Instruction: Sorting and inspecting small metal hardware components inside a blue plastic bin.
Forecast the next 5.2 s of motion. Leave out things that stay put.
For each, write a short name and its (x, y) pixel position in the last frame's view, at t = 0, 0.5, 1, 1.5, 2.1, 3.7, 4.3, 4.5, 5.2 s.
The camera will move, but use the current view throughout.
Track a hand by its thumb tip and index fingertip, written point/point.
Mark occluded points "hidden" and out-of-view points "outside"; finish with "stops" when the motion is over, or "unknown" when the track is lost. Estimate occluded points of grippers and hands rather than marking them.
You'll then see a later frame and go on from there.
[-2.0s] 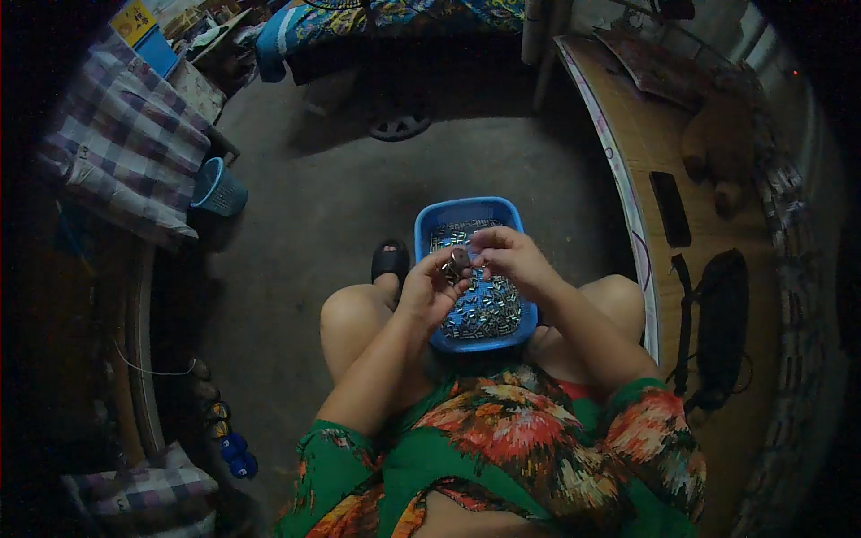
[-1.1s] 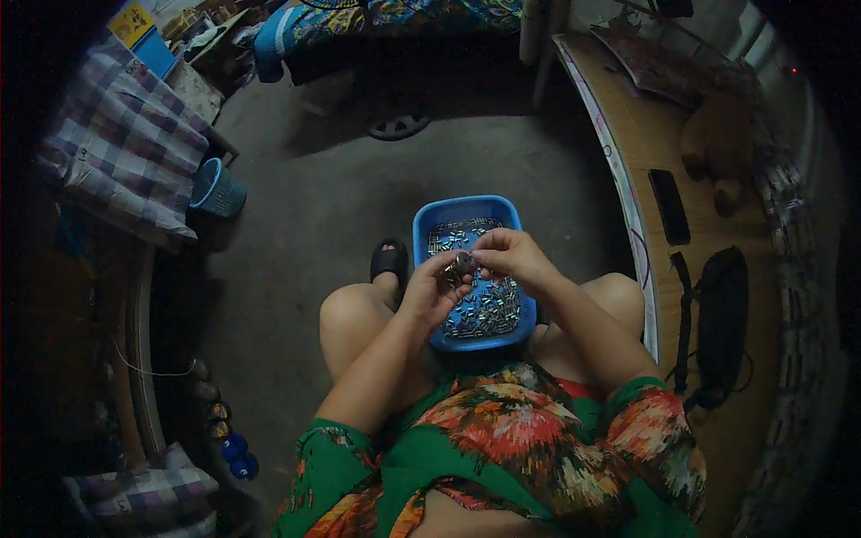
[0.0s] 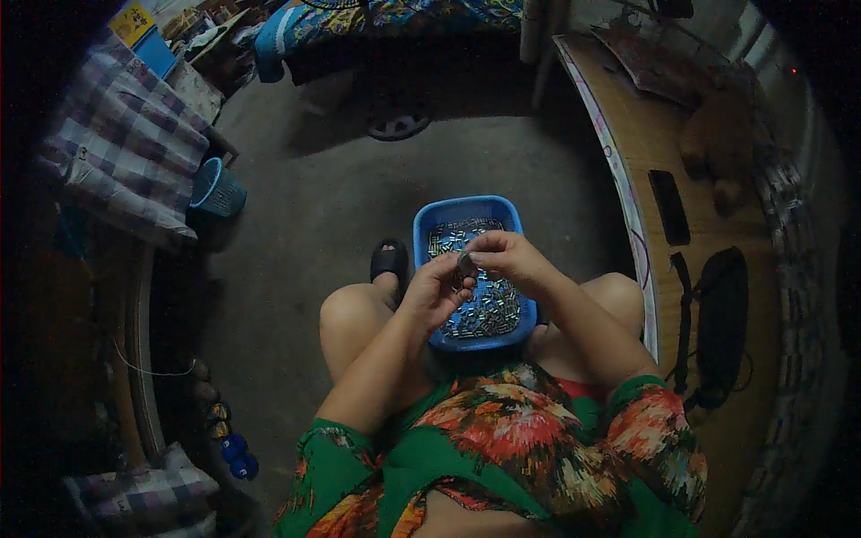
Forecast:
round metal cylinder with small metal parts: (464, 266) (446, 261) (424, 247) (440, 249) (423, 281) (440, 278) (462, 292) (461, 296) (462, 300)
left hand: (452, 250)/(465, 257) (437, 245)/(448, 246) (416, 231)/(430, 232) (429, 233)/(443, 233) (420, 263)/(436, 265) (430, 266)/(442, 263) (449, 282)/(462, 285) stops
right hand: (475, 255)/(469, 250) (466, 251)/(464, 244) (462, 290)/(455, 257) (454, 311)/(444, 288) (455, 293)/(452, 279) (476, 260)/(474, 264) (481, 269)/(478, 271) (477, 276)/(478, 277) (468, 288)/(470, 287)

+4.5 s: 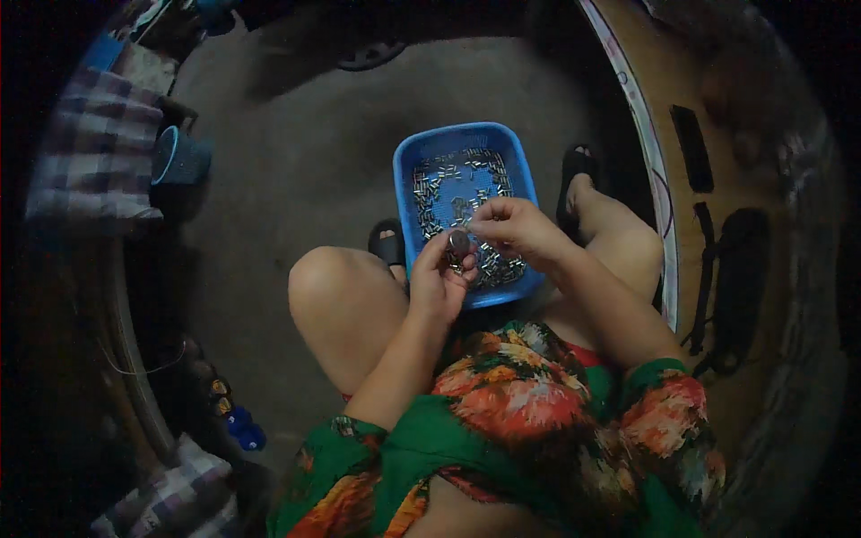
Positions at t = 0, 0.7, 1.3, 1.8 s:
round metal cylinder with small metal parts: (456, 247) (458, 252) (440, 243) (419, 245)
left hand: (443, 234)/(458, 234) (444, 237)/(457, 235) (428, 233)/(442, 229) (402, 238)/(416, 231)

